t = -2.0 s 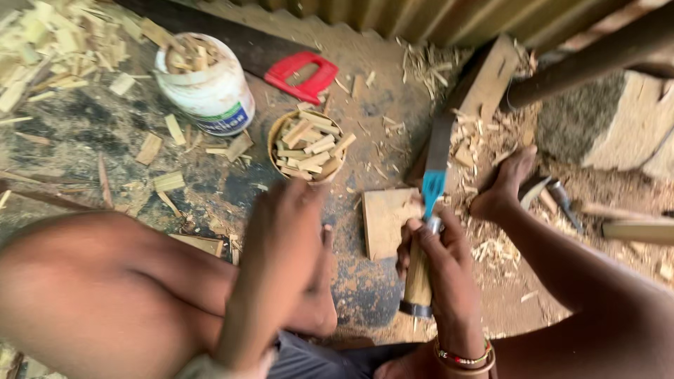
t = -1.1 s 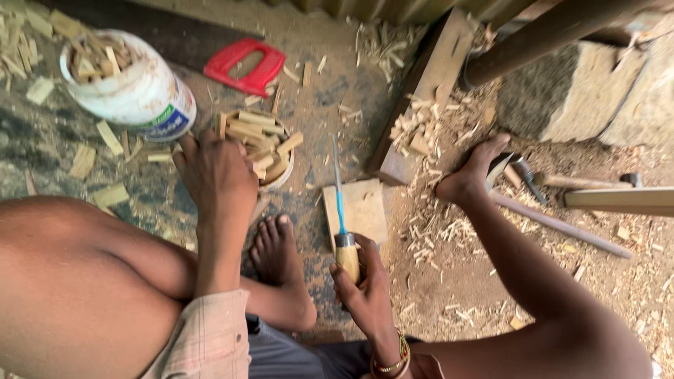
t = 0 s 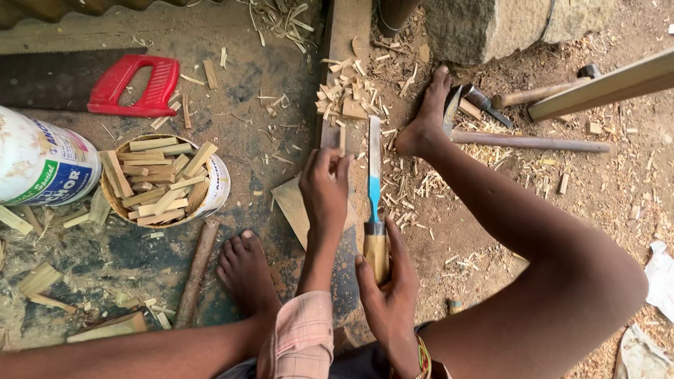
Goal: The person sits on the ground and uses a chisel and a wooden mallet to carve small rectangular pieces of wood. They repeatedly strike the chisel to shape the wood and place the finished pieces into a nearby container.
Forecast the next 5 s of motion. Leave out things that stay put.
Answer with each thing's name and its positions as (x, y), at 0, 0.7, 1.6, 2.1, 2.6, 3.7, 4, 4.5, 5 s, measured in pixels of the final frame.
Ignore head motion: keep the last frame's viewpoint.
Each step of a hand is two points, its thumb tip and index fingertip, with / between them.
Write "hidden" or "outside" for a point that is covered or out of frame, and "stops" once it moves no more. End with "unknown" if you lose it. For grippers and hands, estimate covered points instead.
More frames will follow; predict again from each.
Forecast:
blue chisel with wooden handle: (375, 207) (385, 219) (375, 216) (374, 220) (377, 217) (373, 206) (371, 199) (380, 218) (372, 216)
small rectangular wood piece: (341, 141) (360, 151) (356, 134) stops
left hand: (346, 158)/(340, 155) (349, 162)/(347, 155) (346, 154)/(344, 153) (349, 157)/(348, 156) (350, 154)/(343, 156) (351, 157)/(326, 146) stops
right hand: (361, 260)/(390, 218) (366, 263)/(391, 242) (367, 253)/(381, 235) (368, 256)/(388, 222) (375, 257)/(392, 227) (369, 241)/(388, 214) (367, 229)/(384, 204) (380, 254)/(396, 224) (371, 252)/(388, 223)

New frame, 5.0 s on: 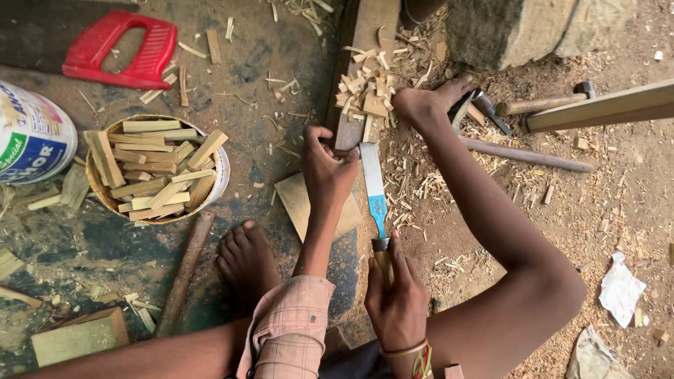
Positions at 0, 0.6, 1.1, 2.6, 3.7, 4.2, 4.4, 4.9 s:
blue chisel with wooden handle: (380, 223) (374, 198) (402, 216) (386, 216) (378, 202) (388, 217) (380, 218) (382, 218)
left hand: (355, 151)/(328, 136) (353, 152)/(325, 137) (368, 156)/(370, 141) (356, 151)/(354, 145) (361, 156)/(348, 162) (361, 151)/(361, 141) (360, 148)/(356, 140) (356, 148)/(350, 147)
right hand: (377, 262)/(398, 232) (367, 231)/(389, 203) (395, 252)/(412, 226) (380, 254)/(404, 222) (372, 240)/(393, 214) (379, 256)/(400, 228) stops

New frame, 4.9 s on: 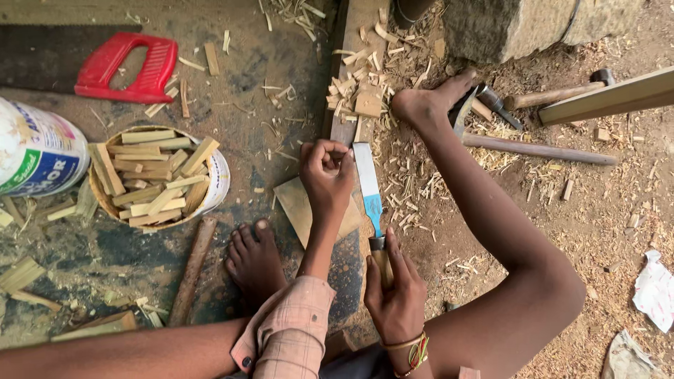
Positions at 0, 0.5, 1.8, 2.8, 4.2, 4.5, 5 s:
blue chisel with wooden handle: (376, 222) (374, 198) (366, 194) (372, 196) (377, 229) (395, 255) (376, 267)
small rectangular wood piece: (358, 131) hidden hidden hidden (360, 138) (325, 173) (117, 293)
left hand: (349, 154)/(343, 153) (352, 155)/(341, 158) (350, 154)/(348, 147) (354, 149)/(326, 153) (345, 154)/(342, 139) (288, 234)/(278, 193) (96, 317)/(95, 312)
right hand: (374, 261)/(393, 229) (370, 230)/(391, 200) (359, 227)/(381, 197) (367, 231)/(386, 201) (374, 276)/(393, 236) (393, 324)/(416, 268) (378, 330)/(398, 274)

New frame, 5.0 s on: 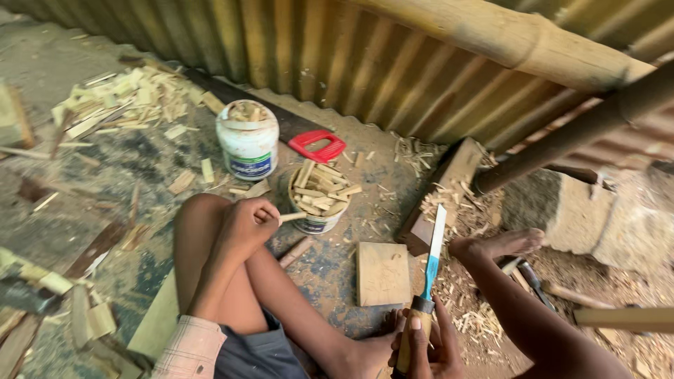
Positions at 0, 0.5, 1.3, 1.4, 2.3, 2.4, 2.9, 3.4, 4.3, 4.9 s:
blue chisel with wooden handle: (430, 282) (417, 269) (423, 272) (422, 273) (432, 273) (437, 271) (444, 281) (434, 284) (428, 278) (421, 276)
small rectangular wood piece: (291, 217) (261, 202) hidden hidden hidden hidden hidden hidden hidden hidden
small rectangular wood piece: hidden hidden hidden hidden (410, 202) (429, 214) (445, 222) (444, 222) (444, 216) (442, 215)
left hand: (276, 221)/(276, 219) (270, 201)/(265, 183) (324, 204)/(328, 187) (313, 190)/(319, 176) (412, 195)/(409, 191) (430, 210)/(429, 204) (430, 226)/(436, 217) (431, 228)/(433, 224) stops
right hand: (417, 318)/(438, 301) (407, 307)/(427, 287) (413, 307)/(435, 287) (412, 306)/(434, 286) (421, 300)/(439, 285) (425, 296)/(444, 285) (429, 300)/(450, 294) (418, 306)/(443, 300) (413, 303)/(437, 293) (405, 299)/(428, 288)

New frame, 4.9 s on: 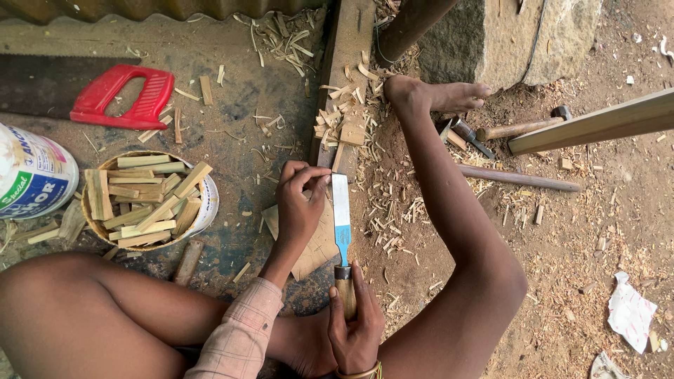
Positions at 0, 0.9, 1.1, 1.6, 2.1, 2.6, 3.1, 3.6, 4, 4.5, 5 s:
blue chisel with wooden handle: (343, 251) (348, 253) (367, 255) (474, 207) (468, 188) (436, 161) (417, 156) (423, 154) (422, 148) (413, 155) (385, 151)
small rectangular wood piece: (338, 158) (341, 159) (336, 156) (337, 161) (347, 157) (352, 165) (346, 168) (350, 168) (345, 172) (347, 179) (337, 183)
left hand: (327, 179)/(327, 172) (331, 178)/(328, 174) (333, 181)/(323, 167) (328, 172)/(321, 163) (345, 169)/(357, 156) (346, 167)/(353, 158) (342, 171)/(350, 162) (338, 170)/(351, 161) (340, 170)/(347, 164) (346, 177)/(350, 170) (340, 172)/(342, 167)
right hand: (335, 290)/(356, 261) (386, 84)/(405, 53) (386, 133)/(405, 97) (455, 246)/(466, 200) (470, 147)/(484, 120) (442, 126)/(455, 135) (420, 115)/(435, 130) (428, 112)/(440, 122) (427, 96)/(448, 106) (420, 99)/(438, 97) (384, 105)/(393, 108)

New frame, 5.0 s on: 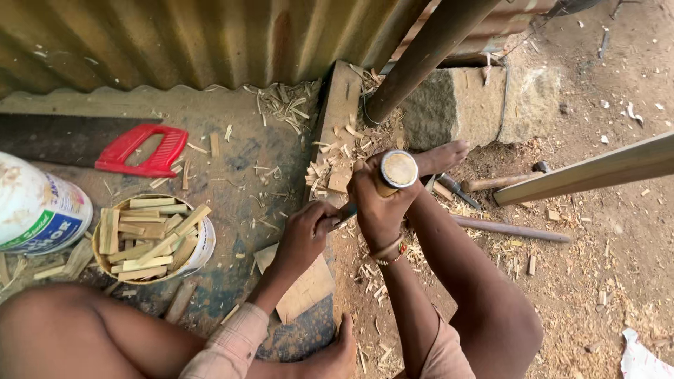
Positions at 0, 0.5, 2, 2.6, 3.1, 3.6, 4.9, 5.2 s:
blue chisel with wooden handle: (365, 198) (370, 216) (340, 296) (336, 301) (340, 275) (356, 303) (368, 292) (347, 288)
small rectangular wood piece: (328, 228) (318, 231) (335, 213) (335, 213) (335, 213) (335, 213) (326, 212) (327, 212)
left hand: (332, 218)/(333, 214) (313, 224)/(319, 213) (323, 230)/(307, 219) (330, 231)/(309, 215) (330, 227)/(310, 214) (333, 225)/(310, 213) (324, 236)/(322, 225) (321, 229)/(319, 221)
right hand: (363, 159)/(370, 162) (368, 207)/(379, 193) (334, 346)/(354, 310) (331, 349)/(347, 315) (331, 327)/(348, 293) (351, 350)/(368, 316) (360, 333)/(381, 302) (345, 329)/(361, 297)

